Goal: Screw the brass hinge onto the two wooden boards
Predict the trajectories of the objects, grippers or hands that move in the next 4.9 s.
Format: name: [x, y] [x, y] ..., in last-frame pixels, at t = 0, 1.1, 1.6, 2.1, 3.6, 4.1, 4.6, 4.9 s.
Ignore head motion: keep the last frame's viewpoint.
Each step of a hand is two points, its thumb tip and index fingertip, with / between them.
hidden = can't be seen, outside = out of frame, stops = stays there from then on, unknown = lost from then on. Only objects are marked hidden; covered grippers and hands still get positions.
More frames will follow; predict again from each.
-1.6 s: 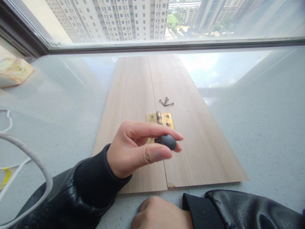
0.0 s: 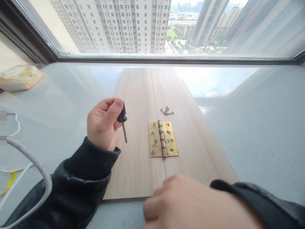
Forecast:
stubby black-handled screwdriver: [122, 118] [132, 119] stops
small metal screw: [171, 114] [168, 122] stops
left hand: [125, 99]/[125, 104] [132, 102]/[126, 108] [133, 103]/[127, 108] stops

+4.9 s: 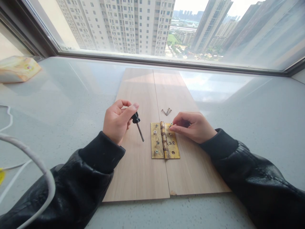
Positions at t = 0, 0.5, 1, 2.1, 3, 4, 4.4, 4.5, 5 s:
stubby black-handled screwdriver: [136, 120] [137, 120] [136, 120] [137, 120] [136, 120] [137, 120] [137, 120] [137, 120] [146, 121]
left hand: [138, 104]/[132, 109] [138, 104]/[131, 110] [138, 104]/[131, 110] [138, 104]/[131, 109] [138, 104]/[131, 110] [140, 105]/[132, 109] [139, 105]/[132, 110] [139, 105]/[132, 110] [149, 109]/[139, 110]
right hand: [170, 128]/[175, 127] [173, 125]/[169, 123] [172, 127]/[170, 124] [172, 126]/[168, 124] [172, 126]/[170, 125] [172, 126]/[170, 126] [171, 128]/[169, 125] [172, 127]/[168, 125] [174, 120]/[175, 124]

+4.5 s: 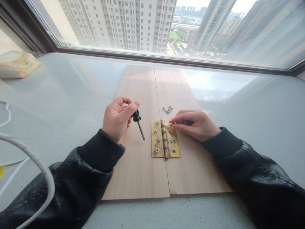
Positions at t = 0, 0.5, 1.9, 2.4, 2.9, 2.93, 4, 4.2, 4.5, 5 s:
stubby black-handled screwdriver: [137, 118] [146, 119] [183, 104] [190, 107] [191, 108] [189, 109] [190, 106] [190, 109] [192, 106] [186, 107]
left hand: [139, 102]/[132, 107] [150, 106]/[140, 107] [198, 110]/[186, 103] [198, 111]/[195, 106] [192, 118]/[194, 103] [192, 121]/[193, 104] [191, 116]/[192, 109] [195, 122]/[193, 106] [191, 116]/[192, 111] [192, 121]/[186, 112]
right hand: [173, 125]/[169, 123] [175, 118]/[176, 122] [196, 101]/[188, 104] [197, 104]/[188, 92] [191, 112]/[192, 104] [190, 112]/[193, 105] [191, 109]/[184, 104] [189, 111]/[195, 110] [186, 110]/[187, 105] [183, 113]/[184, 107]

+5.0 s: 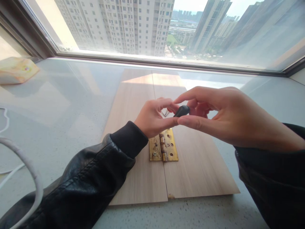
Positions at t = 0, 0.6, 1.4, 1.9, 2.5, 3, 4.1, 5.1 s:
left hand: [188, 125]/[183, 117] [187, 123]/[186, 117] [188, 126]/[190, 115] [187, 123]/[186, 118] [191, 128]/[193, 124] [187, 121]/[181, 117] [188, 122]/[190, 120] [192, 131]/[183, 119]
right hand: [178, 118]/[180, 112] [183, 118]/[183, 110] [184, 115]/[187, 113] [183, 116]/[180, 111] [182, 121]/[178, 115] [177, 109]/[196, 114] [184, 117]/[179, 112] [176, 114]/[195, 118]

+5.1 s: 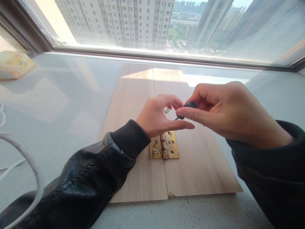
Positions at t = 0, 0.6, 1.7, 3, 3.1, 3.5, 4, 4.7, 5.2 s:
stubby black-handled screwdriver: [186, 110] [185, 110] [186, 109] [187, 110] [183, 110] [185, 110] [186, 110] [183, 104] [184, 109]
left hand: [194, 128]/[184, 115] [191, 124]/[184, 116] [190, 124]/[187, 122] [191, 124]/[185, 121] [190, 124]/[186, 120] [191, 125]/[187, 115] [189, 122]/[182, 117] [190, 116]/[180, 115] [188, 120]/[178, 116]
right hand: [177, 109]/[198, 114] [183, 108]/[197, 110] [183, 112]/[187, 110] [176, 113]/[189, 111] [181, 114]/[178, 109] [181, 107]/[193, 107] unknown

